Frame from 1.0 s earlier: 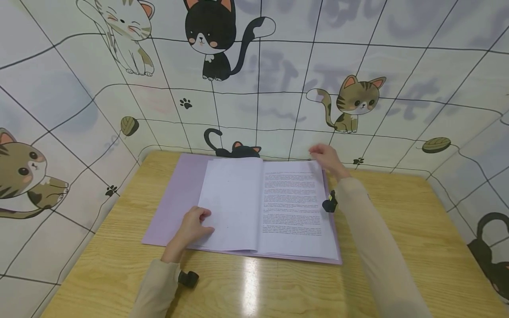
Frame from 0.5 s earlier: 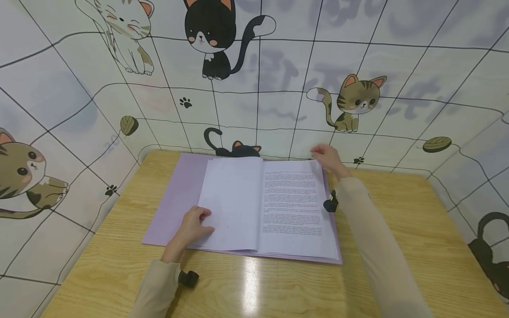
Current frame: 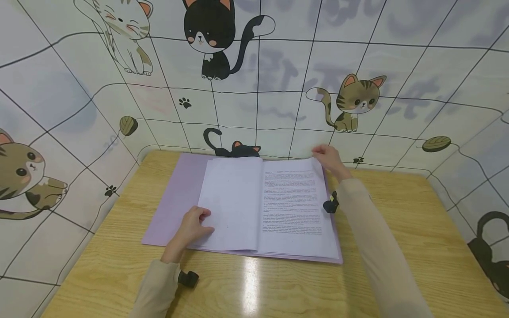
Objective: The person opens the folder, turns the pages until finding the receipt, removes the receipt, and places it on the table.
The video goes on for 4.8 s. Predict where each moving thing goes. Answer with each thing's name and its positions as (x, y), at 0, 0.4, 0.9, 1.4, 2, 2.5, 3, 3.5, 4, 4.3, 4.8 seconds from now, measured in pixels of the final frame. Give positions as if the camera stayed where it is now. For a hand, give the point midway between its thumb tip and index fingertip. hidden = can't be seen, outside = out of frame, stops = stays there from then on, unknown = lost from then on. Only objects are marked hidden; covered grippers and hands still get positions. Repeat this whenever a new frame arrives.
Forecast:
white page with small print: (293, 206) (294, 205) (293, 205) (293, 203) (292, 203) (292, 202) (291, 201) (288, 198) (284, 196) (281, 196) (277, 193)
left hand: (214, 223) (214, 223) (214, 223) (214, 223) (214, 223) (214, 223) (214, 223) (214, 223) (214, 223) (214, 222) (222, 216)
right hand: (317, 153) (318, 158) (316, 162) (314, 169) (313, 177) (314, 183) (313, 185) (305, 181) (295, 175) (288, 173) (278, 168)

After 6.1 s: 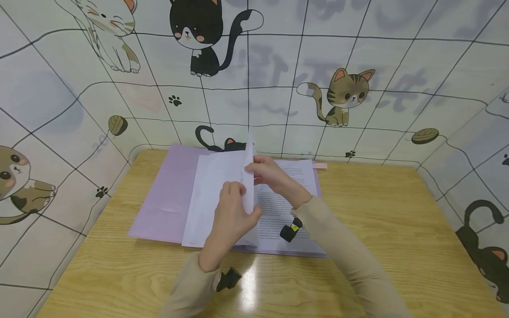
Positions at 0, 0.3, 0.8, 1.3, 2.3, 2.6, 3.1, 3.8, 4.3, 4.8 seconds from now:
white page with small print: (250, 187) (248, 189) (241, 193) (232, 194) (226, 198) stops
left hand: (252, 201) (243, 203) (220, 202) (202, 205) (196, 215) (197, 217) (196, 216) (198, 219) stops
right hand: (247, 167) (247, 171) (250, 169) (269, 164) (291, 163) (297, 160) (307, 153) (315, 147) (315, 147) (315, 152)

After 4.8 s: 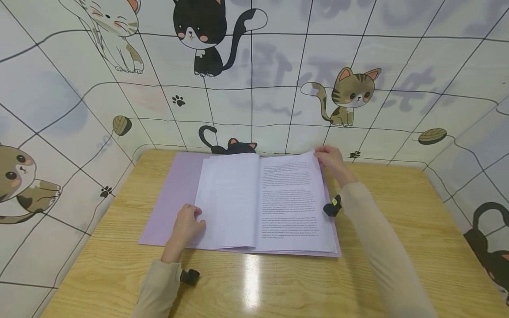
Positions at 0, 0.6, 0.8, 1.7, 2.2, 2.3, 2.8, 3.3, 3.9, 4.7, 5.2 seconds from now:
white page with small print: (293, 201) (292, 199) (291, 197) (285, 193) (281, 192) (279, 191) (275, 189) (264, 187) (251, 190) (248, 194) (244, 195)
left hand: (204, 219) (205, 220) (204, 219) (204, 220) (204, 220) (204, 220) (205, 216) (219, 207) (246, 202) (238, 206) (231, 204)
right hand: (319, 152) (317, 157) (316, 158) (303, 161) (294, 161) (291, 161) (279, 160) (268, 164) (252, 166) (246, 170) (241, 169)

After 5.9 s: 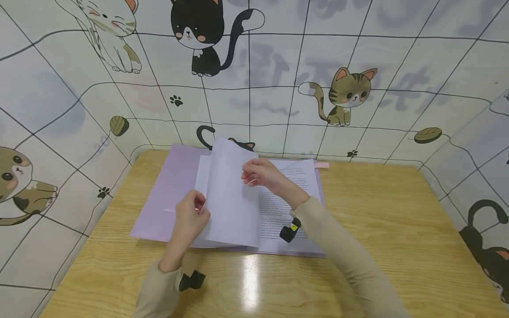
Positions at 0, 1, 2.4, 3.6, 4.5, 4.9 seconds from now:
white page with small print: (285, 207) (285, 207) (291, 200) (291, 197) (289, 194) (286, 192)
left hand: (205, 207) (199, 215) (200, 221) stops
right hand: (246, 170) (276, 164) (315, 149) (316, 157) (306, 163) (299, 163)

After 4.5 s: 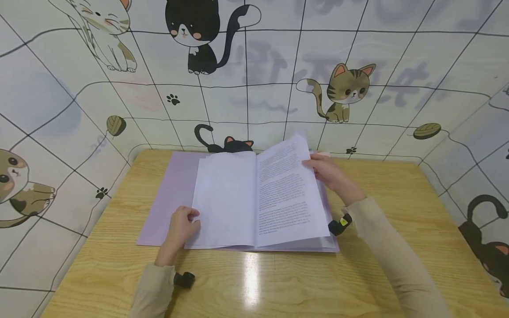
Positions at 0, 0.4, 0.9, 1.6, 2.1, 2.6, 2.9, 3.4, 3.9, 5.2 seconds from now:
white page with small print: (286, 193) (284, 192) (280, 190) (268, 191) (254, 193) (246, 192) (242, 193) (239, 194) (239, 194) (226, 194)
left hand: (200, 220) (200, 220) (200, 220) (201, 220) (204, 219) (213, 213) (228, 211) (241, 207) (228, 208) (196, 211)
right hand: (305, 161) (298, 161) (289, 165) (265, 171) (251, 174) (242, 175) (237, 177) (231, 184) (229, 186) (246, 181)

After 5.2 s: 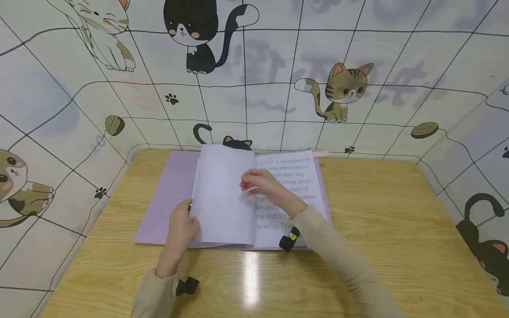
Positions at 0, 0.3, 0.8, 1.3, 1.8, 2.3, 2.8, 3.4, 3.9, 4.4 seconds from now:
white page with large print: (282, 205) (282, 205) (282, 205) (282, 205) (282, 205) (282, 205) (282, 205) (286, 199) stops
right hand: (244, 180) (251, 178) (265, 173) (281, 168) (296, 159) (313, 146) (316, 145) (315, 148) (315, 148) (313, 152)

